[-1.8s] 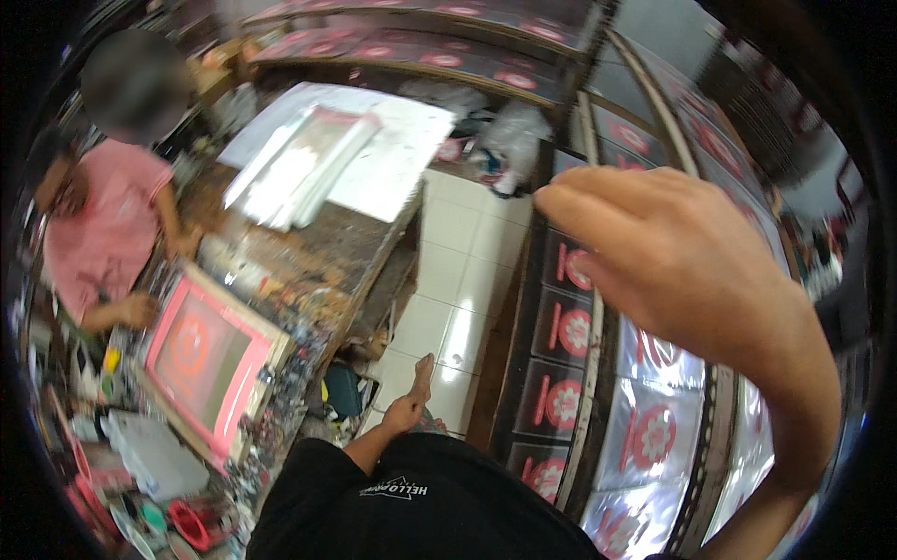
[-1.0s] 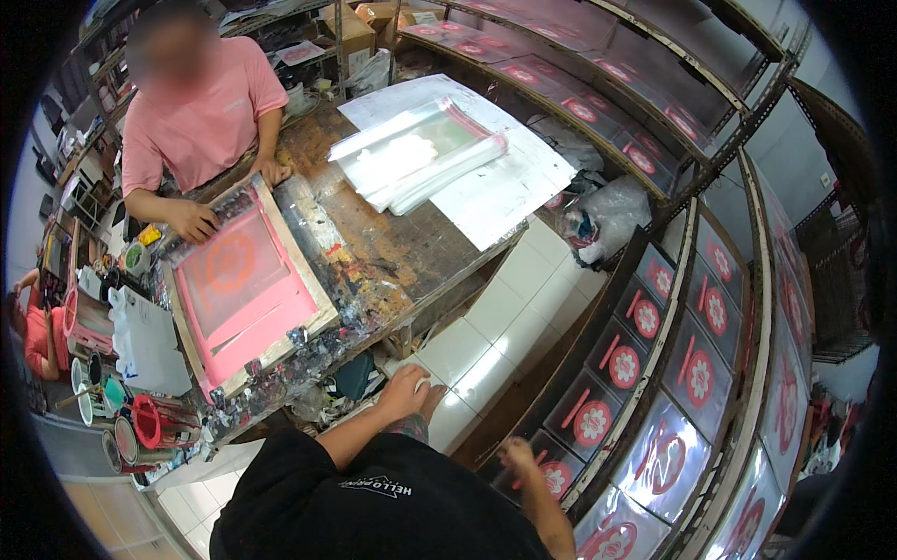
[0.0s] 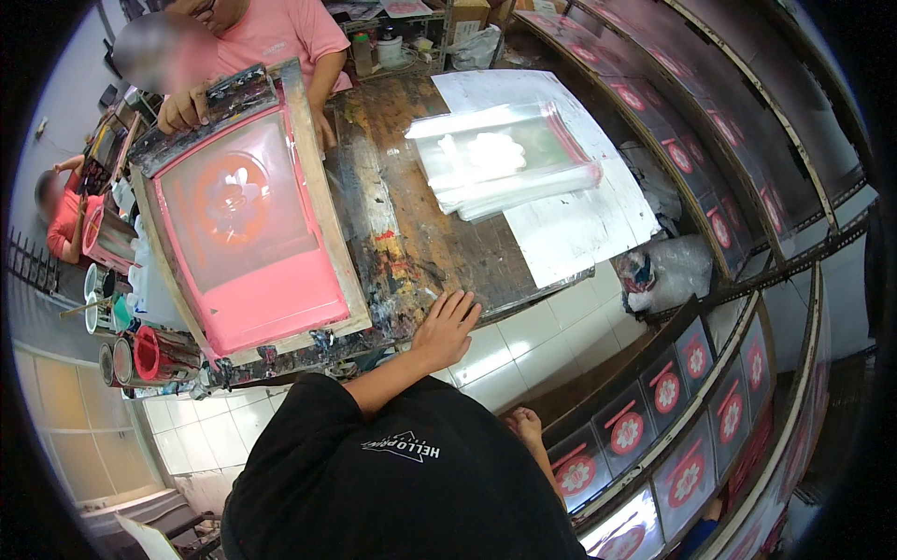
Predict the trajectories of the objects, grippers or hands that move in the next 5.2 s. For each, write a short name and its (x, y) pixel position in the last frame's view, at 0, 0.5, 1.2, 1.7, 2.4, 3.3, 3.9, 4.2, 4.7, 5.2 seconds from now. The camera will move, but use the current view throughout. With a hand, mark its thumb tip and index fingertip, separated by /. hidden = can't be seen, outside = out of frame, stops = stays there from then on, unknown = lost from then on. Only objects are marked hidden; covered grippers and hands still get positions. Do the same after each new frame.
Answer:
clear plastic bag with pink flower logo: hidden (352, 168) (434, 227) (548, 369) outside hidden hidden hidden hidden hidden
left hand: (467, 339)/(478, 306) (477, 322)/(481, 284) (522, 253)/(518, 248) (630, 358)/(632, 355) (534, 461)/(554, 451) (429, 414)/(427, 413) (388, 413)/(383, 411) (399, 402)/(395, 401) stops
right hand: (516, 411)/(515, 409) (528, 416)/(527, 417) (520, 429)/(519, 428) (543, 415)/(555, 396) outside unknown

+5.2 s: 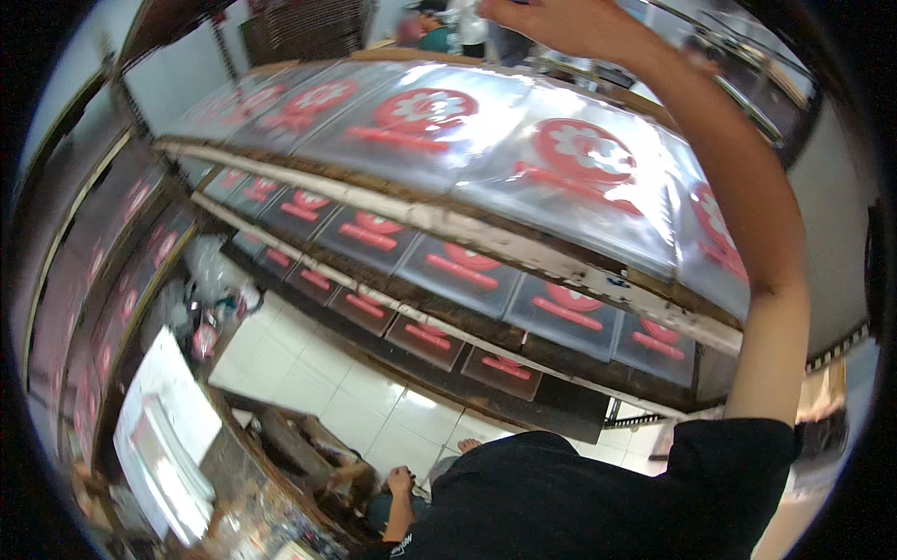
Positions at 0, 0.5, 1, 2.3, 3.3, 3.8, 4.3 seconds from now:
clear plastic bag with pink flower logo: hidden hidden hidden (232, 518) (336, 377) (500, 342) (727, 216)
left hand: (404, 466)/(408, 469) (415, 460)/(417, 463) (345, 444)/(340, 442) (212, 464)/(201, 464) (382, 448)/(359, 433) (396, 433)/(394, 429) (449, 467)/(444, 468)
right hand: (491, 10)/outside (136, 412)/(124, 412) (379, 374)/(384, 375) (339, 362)/(341, 363) (346, 327)/(335, 318) (649, 297)/(623, 258) (783, 156)/(773, 141)

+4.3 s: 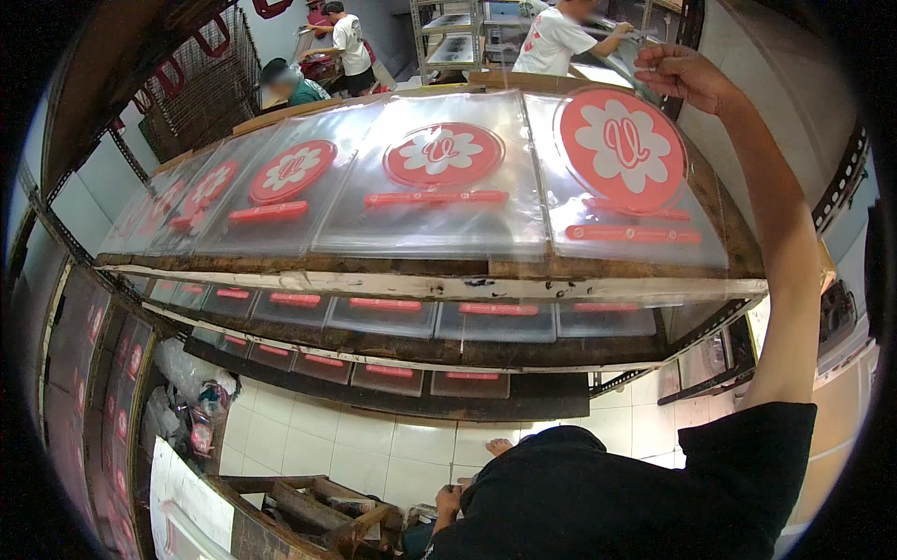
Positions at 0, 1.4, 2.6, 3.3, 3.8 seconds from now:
clear plastic bag with pink flower logo: (621, 151) (606, 176) hidden hidden hidden
left hand: (456, 484)/(453, 487) (446, 483)/(445, 485) (308, 529)/(294, 538) (283, 543)/(271, 556) outside
right hand: (657, 67)/(641, 56) (463, 44)/(447, 39) (372, 427)/(377, 427) (316, 424)/(320, 423) (325, 407)/(328, 406)

